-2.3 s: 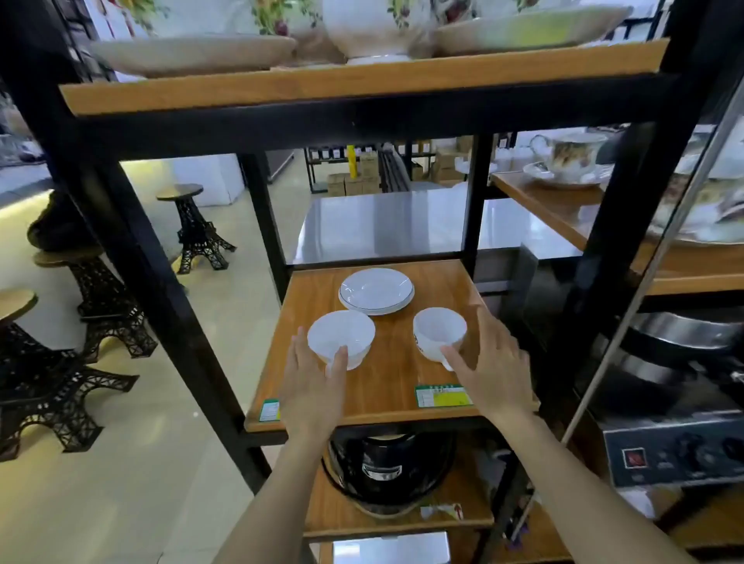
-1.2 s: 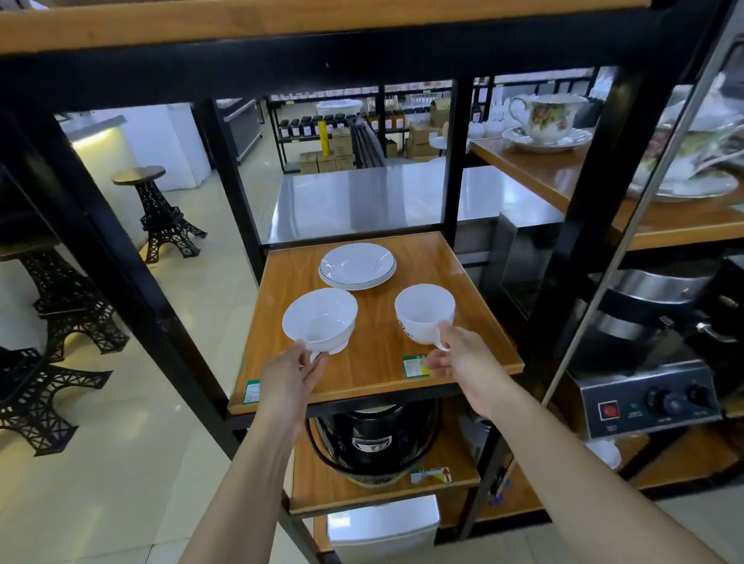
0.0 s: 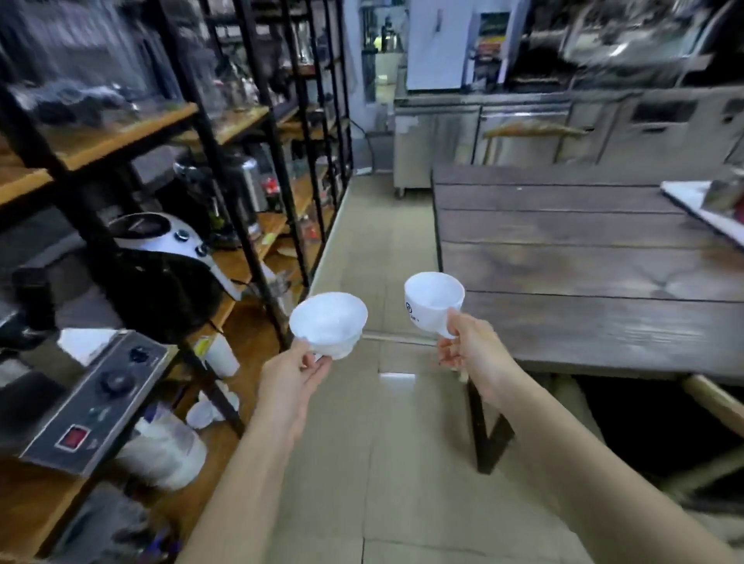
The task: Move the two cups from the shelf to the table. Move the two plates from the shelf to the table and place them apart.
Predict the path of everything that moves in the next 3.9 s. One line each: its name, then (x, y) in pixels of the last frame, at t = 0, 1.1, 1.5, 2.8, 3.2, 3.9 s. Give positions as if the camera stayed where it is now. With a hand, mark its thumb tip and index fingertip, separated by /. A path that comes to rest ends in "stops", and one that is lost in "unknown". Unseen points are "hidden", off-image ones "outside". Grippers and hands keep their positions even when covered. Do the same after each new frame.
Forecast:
wide white cup: (329, 323) (522, 233) (524, 239) (518, 245) stops
small white cup with logo: (434, 301) (593, 239) (603, 251) stops
left hand: (309, 344)/(307, 360) (513, 241)/(522, 244) (512, 256)/(523, 262) (390, 276)/(356, 270) (37, 498)/outside unknown
right hand: (449, 315)/(432, 321) (599, 256)/(595, 255) (607, 269)/(598, 272) (449, 267)/(454, 225) (128, 437)/(118, 339) outside

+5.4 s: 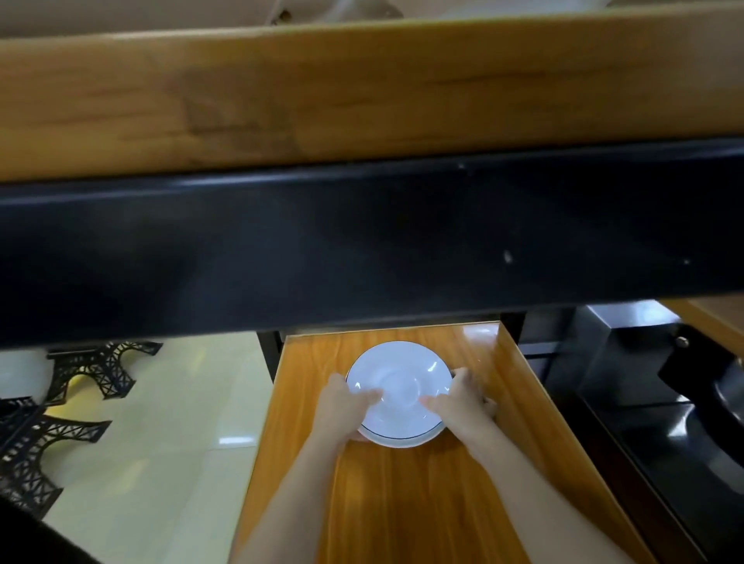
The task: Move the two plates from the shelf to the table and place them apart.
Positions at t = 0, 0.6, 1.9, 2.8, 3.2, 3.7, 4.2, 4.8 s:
dark-rimmed white saucer: (400, 388) (498, 536) hidden hidden hidden hidden hidden hidden
left hand: (382, 387)/(353, 381) (479, 526)/(432, 483) unknown
right hand: (420, 392)/(444, 374) (524, 511)/(554, 461) unknown

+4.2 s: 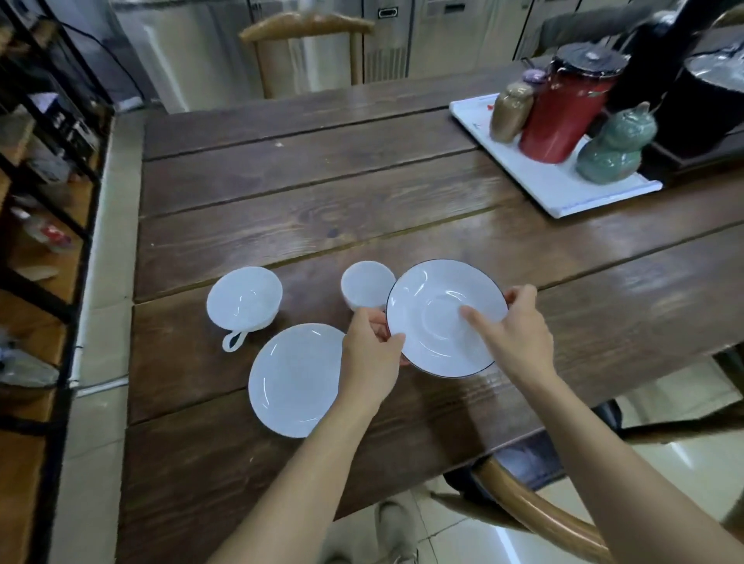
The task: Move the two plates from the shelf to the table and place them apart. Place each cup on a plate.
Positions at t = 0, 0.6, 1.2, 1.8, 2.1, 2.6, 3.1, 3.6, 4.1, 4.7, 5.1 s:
wide white cup: (244, 300) (244, 300) (244, 300) (244, 300) (244, 300) (244, 300) (244, 300) (244, 300) (242, 296) (293, 345) (298, 366)
small white cup with logo: (367, 286) (367, 286) (367, 286) (373, 273) (424, 281) (456, 315) stops
left hand: (401, 329)/(394, 314) (414, 340)/(414, 328) (357, 307)/(320, 255) (377, 302)/(358, 255) (425, 314)/(410, 262) (454, 347)/(443, 297) (404, 313)/(372, 258) (242, 315)/(206, 274) (240, 325)/(216, 277) (292, 369)/(263, 325) (295, 392)/(269, 347)
right hand: (463, 304)/(500, 297) (461, 315)/(493, 312) (401, 293)/(407, 240) (376, 294)/(381, 251) (426, 309)/(431, 261) (463, 341)/(467, 299) (455, 307)/(440, 237) (281, 321)/(280, 258) (249, 328)/(235, 264) (302, 383)/(287, 313) (313, 397)/(293, 330)

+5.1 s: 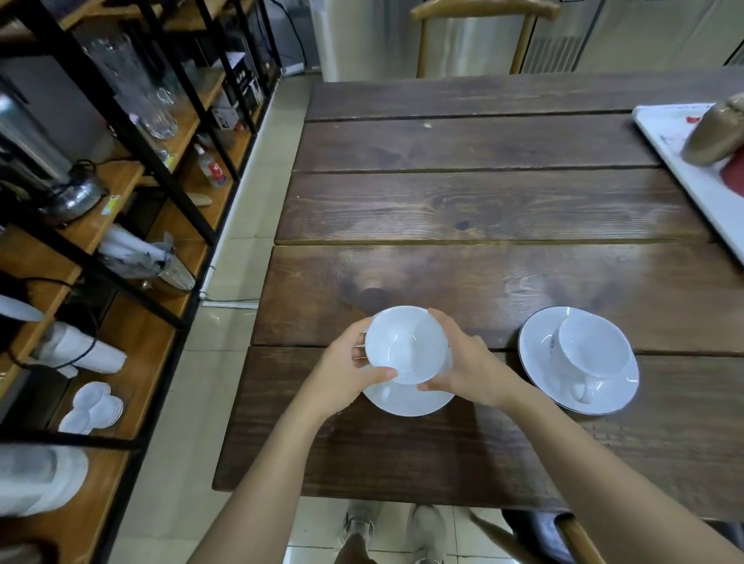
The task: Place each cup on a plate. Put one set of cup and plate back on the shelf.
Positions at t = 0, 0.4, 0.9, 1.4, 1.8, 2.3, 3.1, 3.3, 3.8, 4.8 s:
wide white cup: (406, 345) (410, 347) (392, 346) (151, 445) outside hidden hidden hidden hidden hidden
plain white saucer: (408, 388) (408, 388) (395, 379) (180, 487) outside hidden hidden hidden hidden hidden
left hand: (400, 369)/(386, 319) (373, 320)/(350, 320) (357, 336)/(347, 342) (65, 465)/(109, 423) unknown
right hand: (415, 380)/(412, 311) (460, 320)/(458, 336) (429, 318)/(429, 335) (188, 392)/(224, 392) outside unknown

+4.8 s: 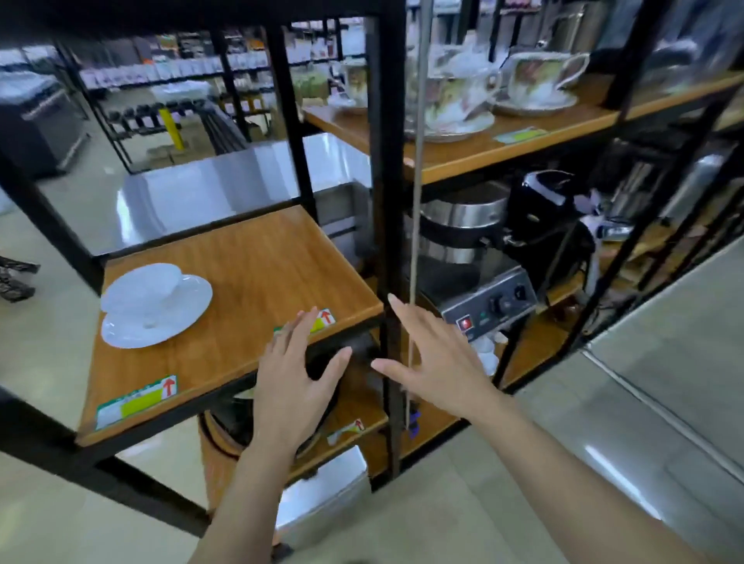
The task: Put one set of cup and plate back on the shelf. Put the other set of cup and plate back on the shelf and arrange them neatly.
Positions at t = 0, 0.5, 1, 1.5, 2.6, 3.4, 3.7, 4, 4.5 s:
small white cup with logo: hidden hidden hidden hidden outside (551, 474) (384, 358) (300, 295) (256, 243)
dark-rimmed white saucer: hidden hidden hidden hidden outside (553, 510) (391, 387) (311, 322) (266, 266)
left hand: (353, 344)/(319, 302) outside unknown
right hand: (372, 356)/(390, 288) outside unknown

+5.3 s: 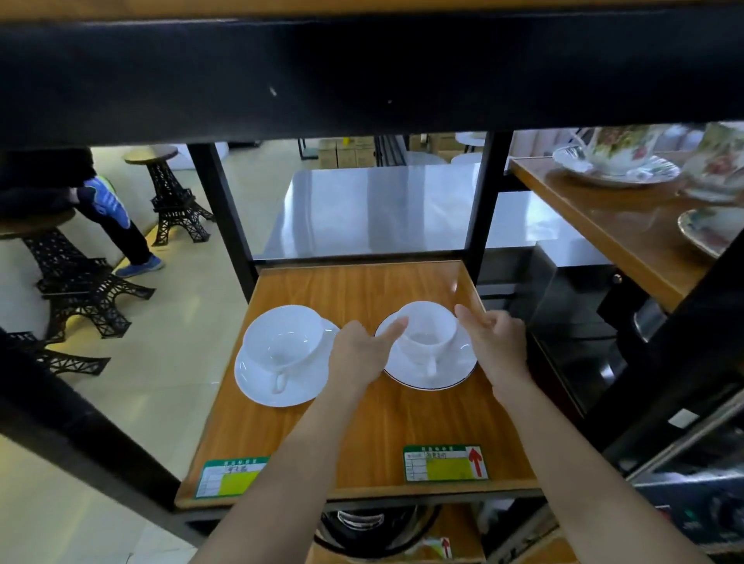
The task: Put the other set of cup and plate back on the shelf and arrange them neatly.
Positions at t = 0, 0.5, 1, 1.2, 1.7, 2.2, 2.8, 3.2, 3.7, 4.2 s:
small white cup with logo: (425, 331) (404, 332) (404, 332) (404, 332) (404, 332) (423, 331) (425, 329) (426, 330) (423, 330) (409, 334)
dark-rimmed white saucer: (428, 357) (417, 359) (417, 359) (417, 359) (417, 359) (417, 359) (417, 359) (425, 357) (422, 357) (408, 360)
left hand: (401, 313)/(376, 344) (216, 321)/(222, 309) (241, 341)/(254, 331) (243, 341)/(248, 332) (268, 310)/(266, 298) (395, 315)/(388, 305) (405, 318)/(394, 310) (386, 358)/(387, 376) (388, 365)/(395, 373) (373, 371)/(380, 374)
right hand: (456, 304)/(475, 315) (327, 339)/(339, 301) (312, 368)/(317, 320) (316, 364)/(313, 319) (412, 311)/(405, 298) (461, 326)/(458, 320) (461, 321)/(458, 318) (475, 338)/(482, 334) (465, 347)/(464, 338) (459, 348)/(453, 339)

